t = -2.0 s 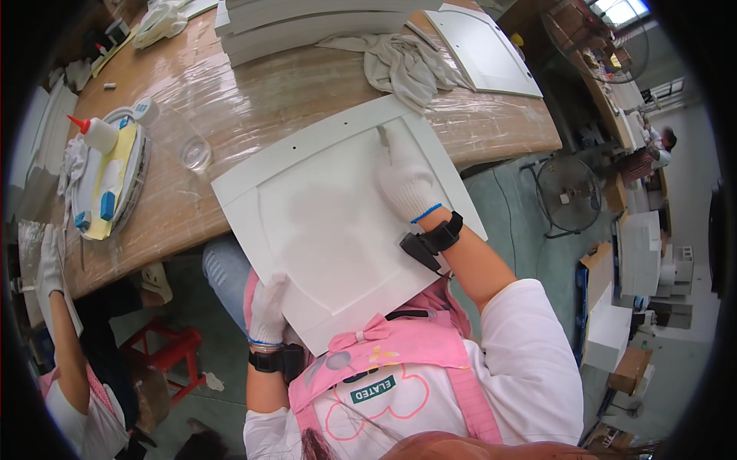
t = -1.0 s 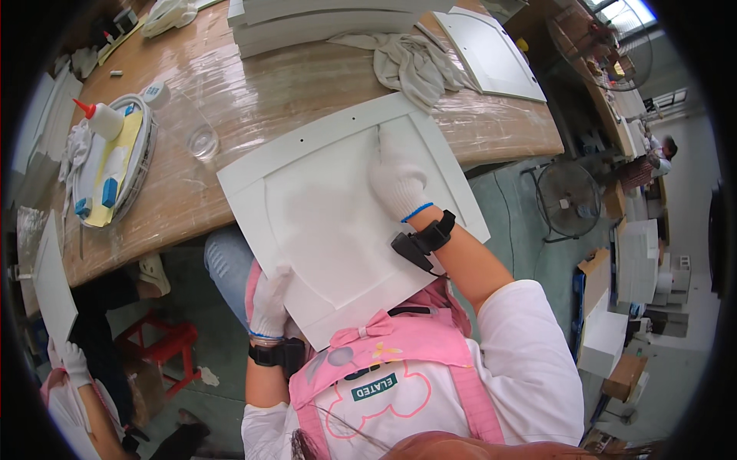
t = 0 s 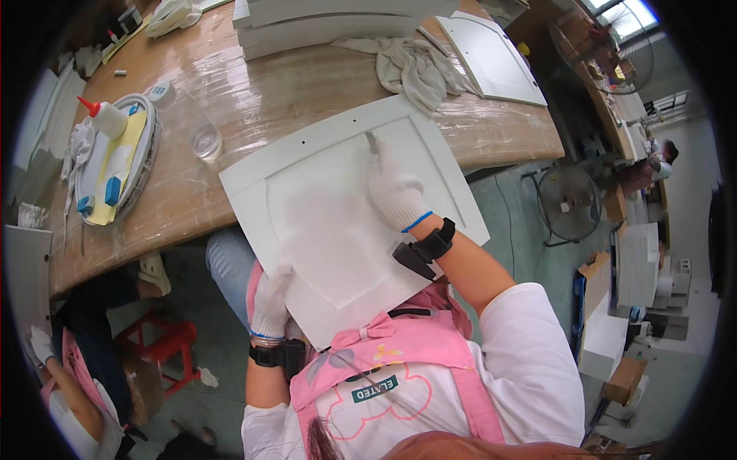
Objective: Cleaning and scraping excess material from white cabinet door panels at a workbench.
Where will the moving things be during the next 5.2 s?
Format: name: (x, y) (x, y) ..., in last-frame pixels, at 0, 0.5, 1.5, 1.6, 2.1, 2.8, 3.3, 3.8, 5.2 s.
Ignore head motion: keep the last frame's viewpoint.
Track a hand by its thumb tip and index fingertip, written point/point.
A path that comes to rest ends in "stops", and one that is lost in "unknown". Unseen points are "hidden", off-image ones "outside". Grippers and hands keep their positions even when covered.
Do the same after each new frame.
metal scraper blade: (372, 143) (382, 137) (391, 134) (388, 137) (369, 143) (365, 150) (427, 132) (347, 154) (273, 180)
left hand: (285, 265)/(291, 249) (286, 266)/(291, 251) (285, 266)/(291, 251) (284, 266)/(291, 251) (286, 268)/(289, 254) (285, 267)/(290, 250) (274, 287)/(289, 276) (266, 269)/(287, 262) (269, 272)/(281, 268)
right hand: (375, 173)/(377, 152) (378, 158)/(386, 143) (392, 145)/(391, 136) (391, 148)/(389, 137) (360, 163)/(365, 150) (372, 166)/(365, 151) (436, 142)/(424, 144) (364, 156)/(355, 165) (308, 191)/(286, 176)

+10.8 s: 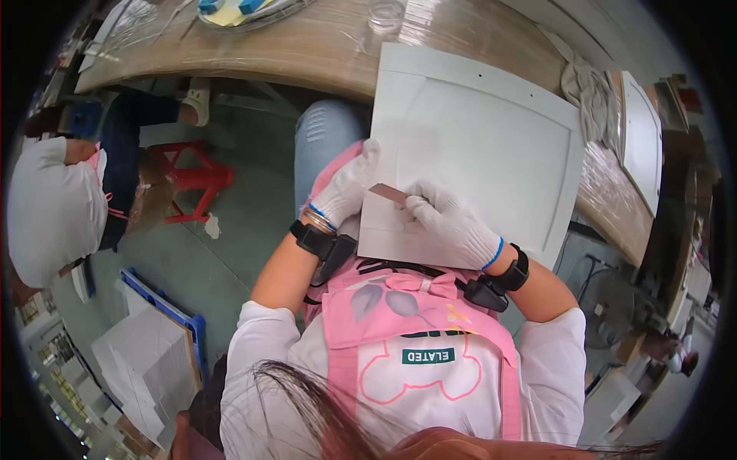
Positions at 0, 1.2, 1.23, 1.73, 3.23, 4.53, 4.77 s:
white cabinet door panel: (472, 161) (469, 170) (468, 169) (471, 169) (474, 176) (475, 150) (491, 119)
metal scraper blade: (389, 194) (479, 240) (474, 242) (449, 240) (561, 247) hidden hidden
white wiping cloth: (591, 99) (591, 99) (591, 99) (591, 99) (591, 99) (638, 136) (669, 251)
left hand: (377, 149)/(392, 157) (386, 161)/(389, 152) (386, 161)/(389, 152) (381, 159)/(386, 151) (372, 142)/(382, 144) (383, 112)/(383, 114) (402, 64)/(391, 68)
right hand: (419, 200)/(414, 201) (503, 247)/(497, 236) (498, 249)/(493, 237) (470, 254)/(461, 240) (568, 256)/(561, 251) (649, 156)/(651, 144) (678, 283)/(682, 274)

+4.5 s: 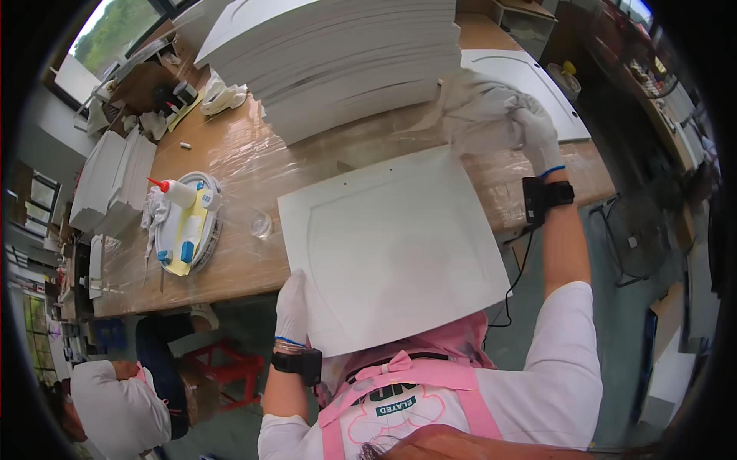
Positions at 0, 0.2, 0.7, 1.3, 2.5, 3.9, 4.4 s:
white cabinet door panel: (386, 253) (377, 224) (386, 214) (386, 214) (386, 214) (388, 219) (394, 224)
white wiping cloth: (481, 113) (601, 154) (567, 286) (595, 305) (546, 314) (486, 250) (502, 235)
clear plastic bottle with white cap: (240, 214) (240, 214) (240, 214) (246, 226) (417, 249) (233, 212) (233, 212)
left hand: (299, 280)/(306, 277) (286, 242)/(288, 245) (234, 220)/(194, 227) (253, 222)/(229, 199) (425, 250)/(439, 219) (314, 247)/(306, 221) (315, 249)/(310, 224)
right hand: (511, 109)/(504, 97) (635, 164)/(632, 150) (613, 276)/(603, 262) (636, 285)/(623, 261) (546, 292)/(545, 279) (485, 247)/(478, 237) (487, 232)/(489, 228)

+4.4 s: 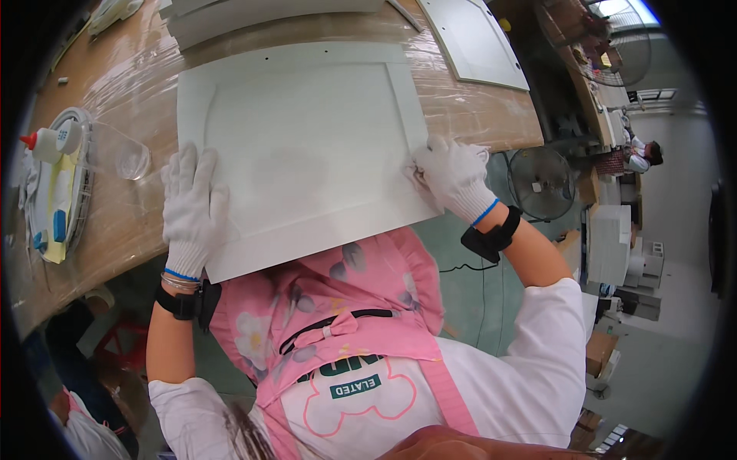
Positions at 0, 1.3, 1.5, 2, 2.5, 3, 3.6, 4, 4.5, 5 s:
white cabinet door panel: (305, 149) (318, 126) (298, 122) (301, 120) (311, 128) (324, 150) (312, 145) (310, 138) (301, 119) (322, 154)
white wiping cloth: (443, 170) (406, 228) (458, 217) (282, 142) (315, 133) (249, 135) (291, 191) (411, 170) (429, 149) (438, 219)
left hand: (215, 187)/(209, 152) (226, 172)/(215, 138) (220, 185)/(207, 152) (228, 245)/(220, 221) (243, 261)/(249, 246) (254, 258)/(265, 248) (242, 258)/(252, 244) (237, 250)/(245, 236) (231, 250)/(226, 231) (183, 213)/(184, 184)
right hand: (425, 164)/(426, 161) (397, 236)/(398, 221) (467, 190)/(461, 181) (264, 118)/(257, 93) (307, 134)/(286, 101) (232, 119)/(220, 93) (287, 218)/(265, 159) (441, 146)/(429, 126) (464, 113)/(446, 106) (479, 173)/(478, 144)

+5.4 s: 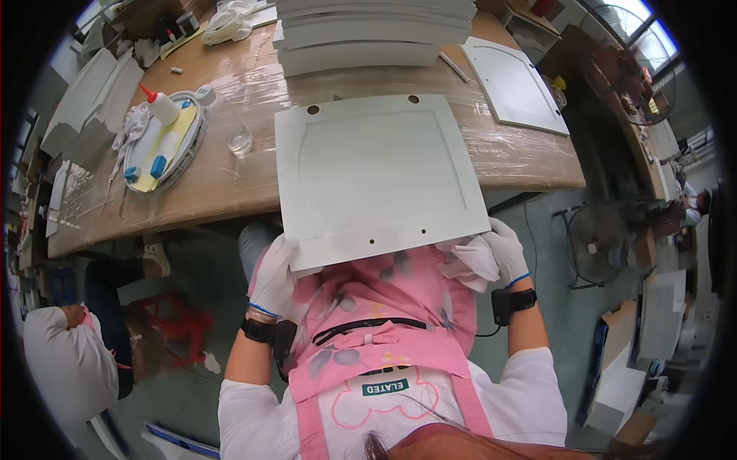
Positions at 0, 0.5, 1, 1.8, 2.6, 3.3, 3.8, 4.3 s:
white cabinet door panel: (374, 178) (359, 172) (362, 171) (360, 197) (355, 195) (347, 153) (347, 156) (347, 159)
metal scraper blade: hidden hidden hidden hidden hidden (343, 168) (324, 203) (321, 204)
white wiping cloth: (470, 260) (461, 184) (372, 211) (393, 126) stops
left hand: (288, 237)/(301, 229) (290, 240)/(312, 234) (315, 251)/(322, 229) (310, 282)/(319, 259) (309, 280)/(320, 260) (293, 222)/(309, 210) (295, 224)/(317, 238) (294, 224)/(313, 243)
right hand: (487, 227)/(484, 216) (456, 130)/(445, 125) (345, 211)/(329, 190) (361, 104)/(364, 102) (357, 101)/(358, 99) (357, 165)/(345, 160) (340, 206)/(322, 192) (341, 208)/(317, 194)

